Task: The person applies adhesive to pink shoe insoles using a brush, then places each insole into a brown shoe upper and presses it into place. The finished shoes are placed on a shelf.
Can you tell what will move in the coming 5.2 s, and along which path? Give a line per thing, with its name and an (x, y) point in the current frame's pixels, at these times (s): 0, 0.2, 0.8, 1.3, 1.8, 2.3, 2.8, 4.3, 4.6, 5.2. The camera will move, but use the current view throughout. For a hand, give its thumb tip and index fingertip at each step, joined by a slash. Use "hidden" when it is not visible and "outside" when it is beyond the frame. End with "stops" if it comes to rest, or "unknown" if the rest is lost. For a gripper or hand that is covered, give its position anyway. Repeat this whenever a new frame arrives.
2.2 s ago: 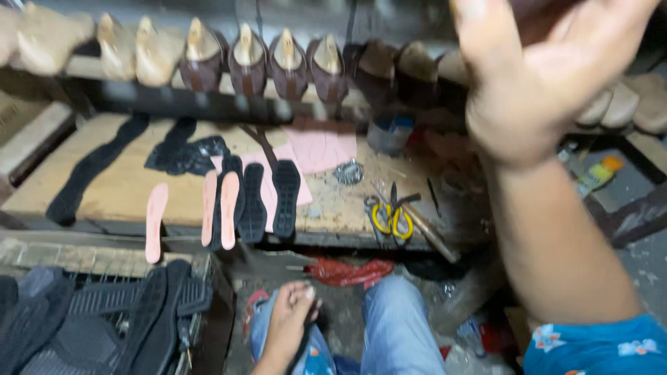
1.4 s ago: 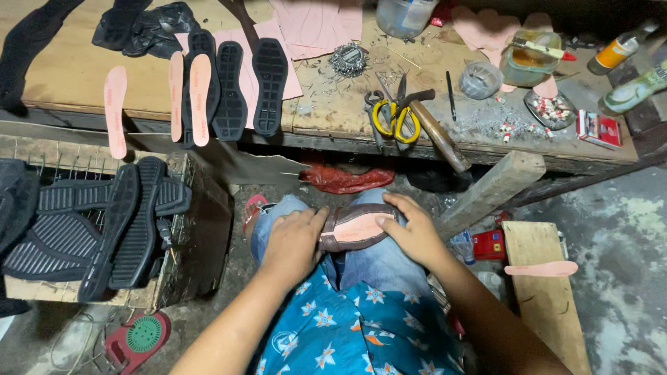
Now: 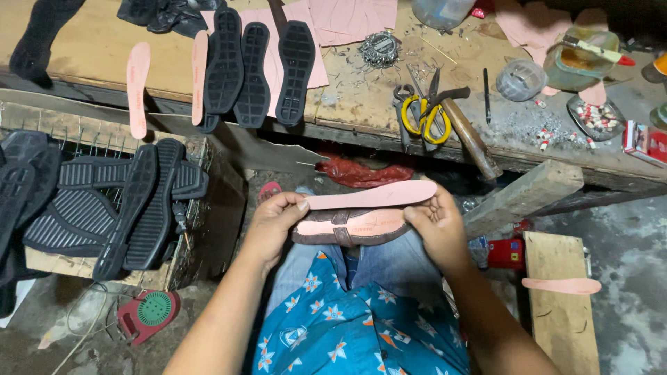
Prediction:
pink insole: (370, 196) (367, 209) (353, 227) (354, 228) (352, 229) (352, 230) (354, 236) (350, 217) stops
hammer with wooden handle: (465, 130) (465, 130) (465, 130) (465, 130) (465, 130) (465, 130) (465, 130) (478, 250) (441, 243) (388, 238)
left hand: (308, 203)/(312, 202) (307, 210)/(314, 203) (307, 244)/(307, 208) (302, 236)/(308, 211) (302, 236)/(305, 213) (301, 239)/(305, 215) (326, 244)/(310, 220) (316, 211)/(311, 210) stops
right hand: (411, 211)/(417, 187) (429, 203)/(426, 198) (409, 217)/(403, 215) (409, 217)/(402, 217) (412, 221)/(412, 222) (407, 223)/(410, 227) (380, 238)/(388, 197) (446, 261)/(452, 254) (430, 262)/(437, 256) (389, 258)/(403, 248)

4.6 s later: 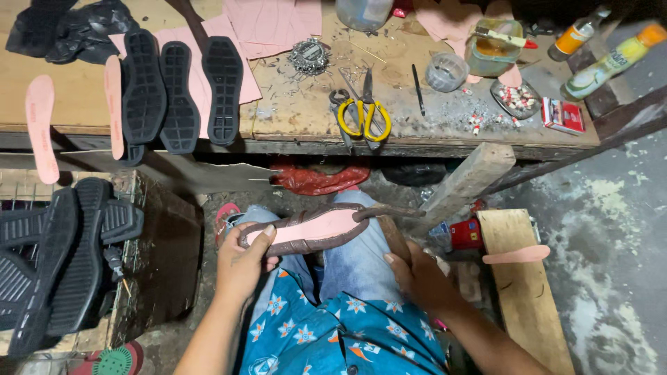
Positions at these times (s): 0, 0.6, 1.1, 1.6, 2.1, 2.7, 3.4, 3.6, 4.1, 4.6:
brown leather shoe on a last: (304, 230) (303, 228) (305, 227) (305, 228) (304, 228) (313, 225) (316, 223) (317, 224) (316, 229) (298, 210)
pink insole: (306, 228) (302, 227) (305, 225) (309, 228) (305, 225) (318, 221) (321, 218) (321, 219) (320, 224) (298, 203)
hammer with wooden handle: (394, 237) (342, 240) (345, 245) (294, 251) (328, 253) (381, 224) (411, 236) (396, 235) (411, 129) (390, 109)
left hand: (270, 229)/(263, 227) (271, 227)/(264, 225) (272, 225)/(266, 222) (277, 247)/(263, 218) (262, 233)/(261, 218) (306, 252)/(292, 206) (295, 247)/(294, 214) (294, 245)/(294, 214) (289, 239)/(293, 211) (298, 239)/(278, 199)
right hand: (390, 258)/(397, 250) (348, 262)/(361, 248) (338, 267)/(348, 244) (303, 273)/(318, 257) (323, 269)/(334, 253) (382, 249)/(382, 243) (396, 250)/(407, 229) (391, 253)/(400, 243) (410, 163)/(426, 132) (390, 129)/(405, 98)

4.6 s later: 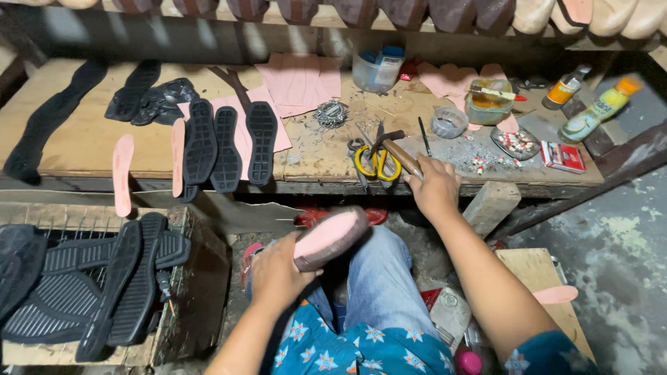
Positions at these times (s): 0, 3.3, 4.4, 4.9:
brown leather shoe on a last: hidden hidden (342, 266) (329, 274)
hammer with wooden handle: (400, 155) (409, 166) stops
left hand: (321, 271)/(304, 234) (303, 243)/(297, 226) (323, 274)/(307, 240) (185, 175)/(169, 172)

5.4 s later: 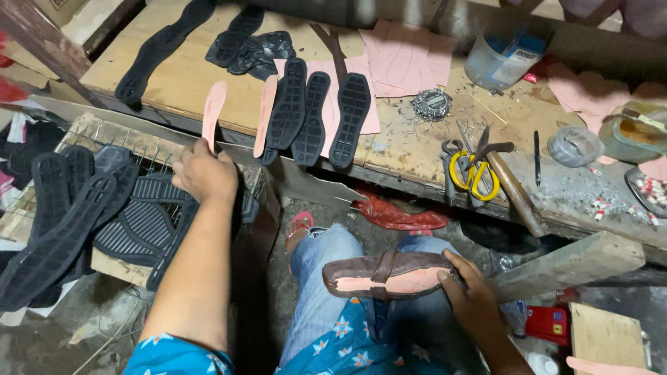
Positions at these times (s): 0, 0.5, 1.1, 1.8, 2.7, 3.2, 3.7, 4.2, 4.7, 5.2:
brown leather shoe on a last: (388, 275) (385, 272) (389, 269) (388, 266) (384, 269) (385, 268) (387, 270) (380, 273) (387, 266) (383, 259)
pink insole: (212, 117) (330, 146) (406, 262) (390, 271) (386, 272) (385, 270) (386, 274) (375, 285) (387, 270) (383, 258)
hammer with wooden handle: (511, 185) (511, 185) (511, 185) (511, 185) (511, 185) (511, 185) (511, 185) (511, 185) (511, 185) (506, 237)
left hand: (226, 145)/(206, 130) (288, 180)/(295, 183) (350, 284)/(341, 242) (345, 279)/(342, 247) (338, 276)/(340, 249) (339, 273)/(340, 247) (358, 280)/(342, 251) (369, 288)/(340, 260) (364, 274)/(335, 250) (359, 254)/(344, 244)
right hand: (443, 275)/(448, 252) (439, 272)/(450, 247) (458, 269)/(456, 257) (437, 273)/(435, 263) (446, 271)/(445, 270) (440, 270)/(453, 256) (422, 285)/(431, 256) (385, 292)/(401, 254) (448, 225)/(466, 200) (496, 254)/(495, 253)

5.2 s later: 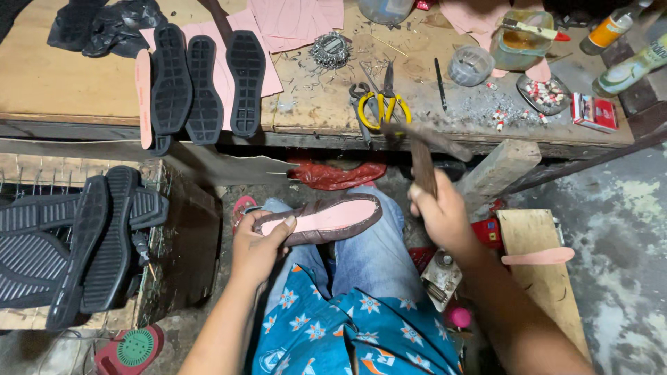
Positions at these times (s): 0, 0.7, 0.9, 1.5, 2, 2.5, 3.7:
pink insole: (319, 219) (321, 218) (319, 219) (319, 219) (317, 217) (322, 218) (332, 217)
hammer with wooden handle: (423, 167) (409, 228) (399, 239) (346, 232) (353, 242) (307, 241) (395, 112)
left hand: (292, 222)/(276, 216) (293, 222)/(279, 217) (292, 220)/(278, 216) (292, 219)/(278, 215) (281, 216)/(277, 212) (288, 233)/(274, 206) (326, 249)/(309, 190)
right hand: (418, 185)/(418, 185) (404, 251)/(411, 242) (398, 262)/(408, 253) (358, 258)/(371, 241) (341, 262)/(347, 237) (314, 262)/(329, 245) (397, 139)/(412, 112)

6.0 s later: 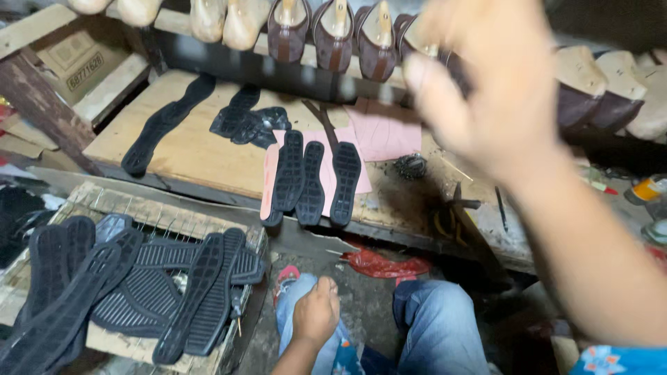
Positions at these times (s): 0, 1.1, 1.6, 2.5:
pink insole: (269, 181) (258, 176) (465, 298) outside
left hand: (339, 282)/(336, 276) (271, 202)/(252, 193) (432, 337)/(434, 303) (350, 279)/(345, 274)
right hand: (411, 144)/(421, 125) (428, 294)/(433, 291) (439, 328)/(429, 325) outside

